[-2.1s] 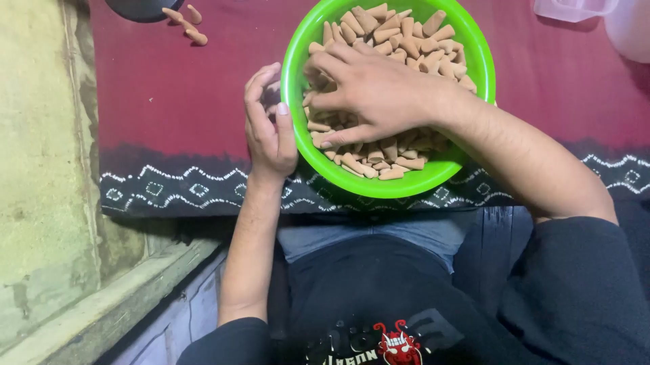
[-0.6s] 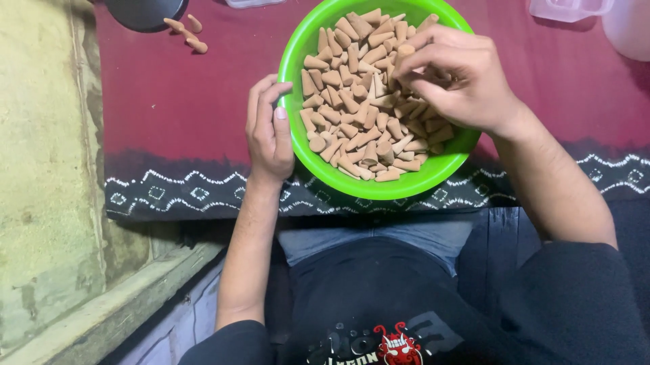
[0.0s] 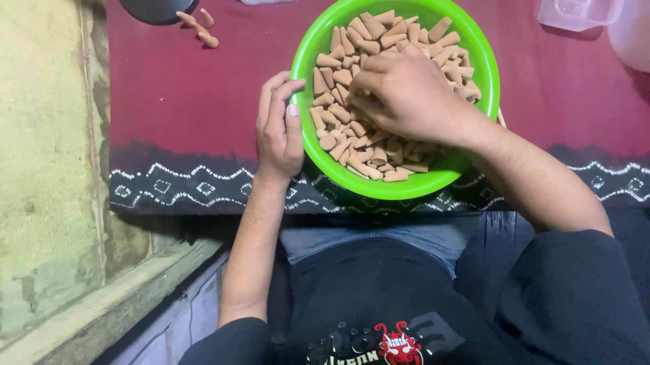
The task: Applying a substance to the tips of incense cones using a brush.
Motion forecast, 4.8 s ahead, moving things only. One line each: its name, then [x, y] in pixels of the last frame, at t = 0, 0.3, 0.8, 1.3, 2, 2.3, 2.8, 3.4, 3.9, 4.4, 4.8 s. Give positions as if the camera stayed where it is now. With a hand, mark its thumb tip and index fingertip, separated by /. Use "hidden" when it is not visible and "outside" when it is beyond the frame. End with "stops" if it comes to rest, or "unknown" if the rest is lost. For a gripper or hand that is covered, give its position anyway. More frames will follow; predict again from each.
long wooden paintbrush: [502, 120] [502, 120] [502, 120] [502, 120] [502, 120] [502, 120] [502, 120] [518, 163] [565, 112] [569, 63] [555, 5]
tan incense cone: hidden [371, 88] [362, 107] [322, 88] [314, 88] [319, 89] hidden hidden hidden hidden hidden
tan incense cone: hidden hidden hidden hidden hidden [368, 87] [391, 92] hidden hidden hidden hidden
left hand: [289, 106]/[301, 83] [290, 105]/[302, 84] [360, 121]/[354, 97] [322, 106]/[317, 83] [313, 103]/[308, 82] [318, 103]/[313, 85] [396, 95]/[400, 78] outside/[385, 23] outside/[388, 18] [408, 3]/outside outside
right hand: [348, 103]/[356, 99] [374, 81]/[375, 72] [373, 94]/[371, 88] [350, 113]/[359, 98] [344, 104]/[353, 104] [379, 101]/[373, 88] [392, 108]/[387, 95] [497, 113]/[512, 119] [578, 60]/[606, 24] outside outside

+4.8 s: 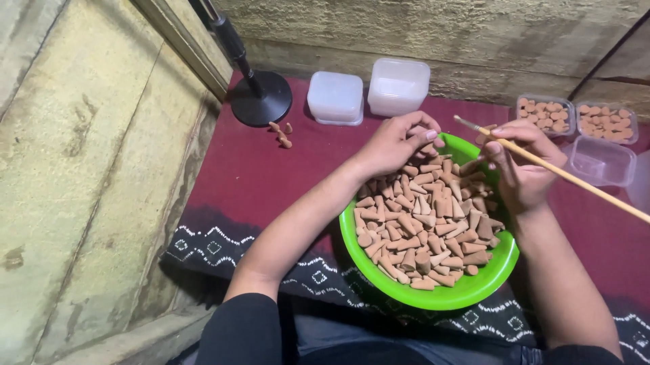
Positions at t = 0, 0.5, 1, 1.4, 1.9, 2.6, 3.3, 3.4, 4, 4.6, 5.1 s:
long wooden paintbrush: [562, 173] [556, 186] [550, 195] [542, 206] [549, 192] [546, 197] [547, 195] [547, 196] [549, 194] [554, 195] [548, 191]
right hand: [491, 144]/[495, 136] [480, 144]/[483, 142] [471, 147]/[475, 147] [466, 147]/[469, 157] [485, 145]/[481, 161] [473, 146]/[475, 161] [474, 148]/[473, 164] [474, 149]/[476, 166] [484, 145]/[480, 157] [494, 144]/[488, 157] [472, 148]/[469, 165]

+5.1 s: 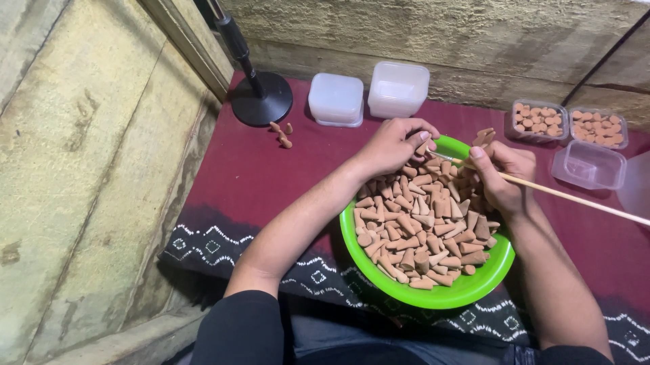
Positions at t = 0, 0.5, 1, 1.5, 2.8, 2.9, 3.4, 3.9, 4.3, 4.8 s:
right hand: [473, 149]/[470, 166] [484, 146]/[479, 159] [476, 149]/[476, 175] [483, 147]/[477, 160] [484, 151]/[479, 169] [491, 148]/[483, 165] [477, 149]/[473, 167] [487, 147]/[479, 160] [476, 151]/[472, 166] [492, 150]/[484, 168]

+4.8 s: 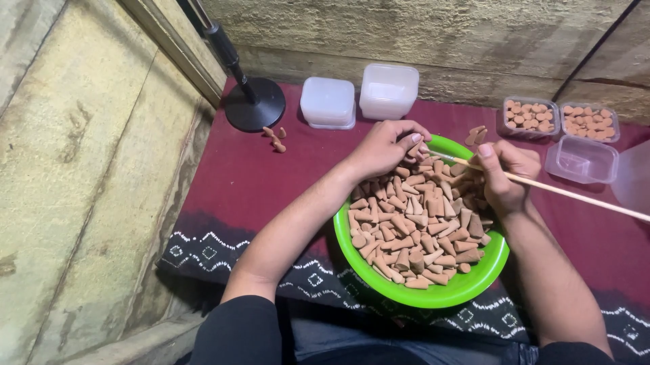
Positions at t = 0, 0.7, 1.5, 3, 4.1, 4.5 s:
tan incense cone: [414, 149] [414, 149] [414, 152] [422, 139] stops
left hand: [417, 135]/[430, 138] [419, 135]/[430, 138] [421, 137]/[432, 138] [428, 144]/[430, 132] stops
right hand: [482, 147]/[475, 166] [468, 148]/[463, 164] [477, 152]/[468, 171] [487, 149]/[476, 161] [485, 145]/[478, 158] [493, 150]/[480, 164]

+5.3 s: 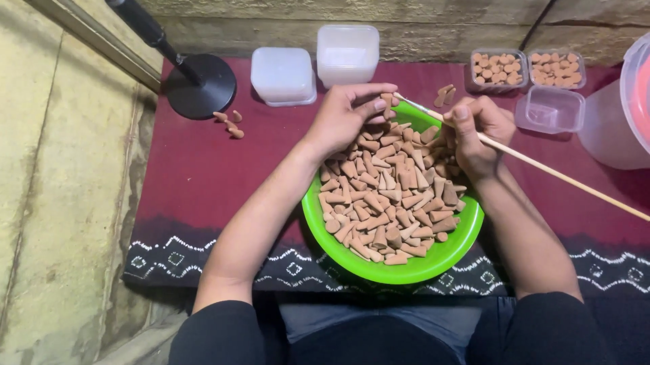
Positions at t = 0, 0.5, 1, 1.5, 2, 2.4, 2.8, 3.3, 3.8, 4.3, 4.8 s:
long wooden paintbrush: [526, 159] [522, 159] [519, 157] [508, 153] [510, 152] [519, 154] [520, 154] [519, 158] [520, 154] [521, 154] [506, 158]
left hand: [386, 100]/[394, 82] [384, 103]/[395, 85] [381, 106]/[397, 91] [387, 106]/[399, 93] [393, 113]/[397, 94] [385, 112]/[405, 99] [385, 112]/[406, 103] [385, 112]/[406, 101] [385, 113]/[406, 104] [390, 114]/[404, 101] [394, 111]/[399, 96]
right hand: [457, 107]/[445, 122] [456, 109]/[446, 124] [457, 113]/[446, 125] [451, 114]/[445, 124] [462, 113]/[451, 124] [467, 118]/[448, 129] [467, 120]/[446, 131] [478, 121]/[457, 131] [482, 124]/[455, 133] [481, 130]/[456, 141] [460, 126]/[448, 129]

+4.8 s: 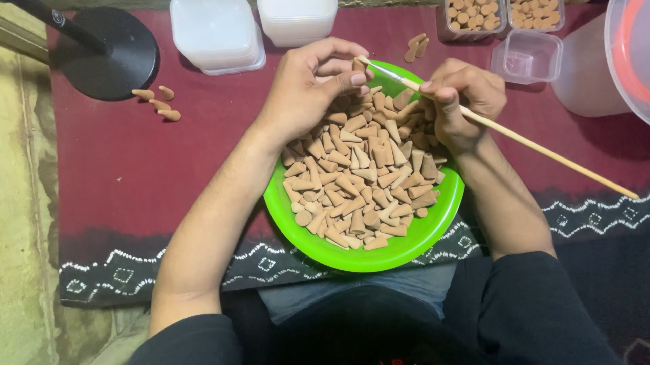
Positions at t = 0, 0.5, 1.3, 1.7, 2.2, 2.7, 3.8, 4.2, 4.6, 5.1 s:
long wooden paintbrush: [496, 127] [485, 124] [500, 129] [493, 136] [506, 131] [472, 135] [498, 137] [496, 138] [500, 157] [500, 145]
left hand: [364, 76]/[369, 56] [356, 71]/[368, 43] [352, 68]/[368, 47] [358, 73]/[365, 53] [368, 78]/[365, 63] [367, 79]/[358, 61] [357, 67]/[361, 46] [355, 61]/[361, 44] [356, 68]/[362, 46] [361, 68]/[365, 50]
right hand: [444, 92]/[427, 93] [430, 93]/[423, 87] [413, 93]/[406, 114] [433, 89]/[420, 98] [446, 89]/[427, 108] [422, 92]/[422, 98] [416, 100]/[424, 87] [413, 117]/[414, 104] [417, 115]/[422, 100] [423, 123]/[422, 107]

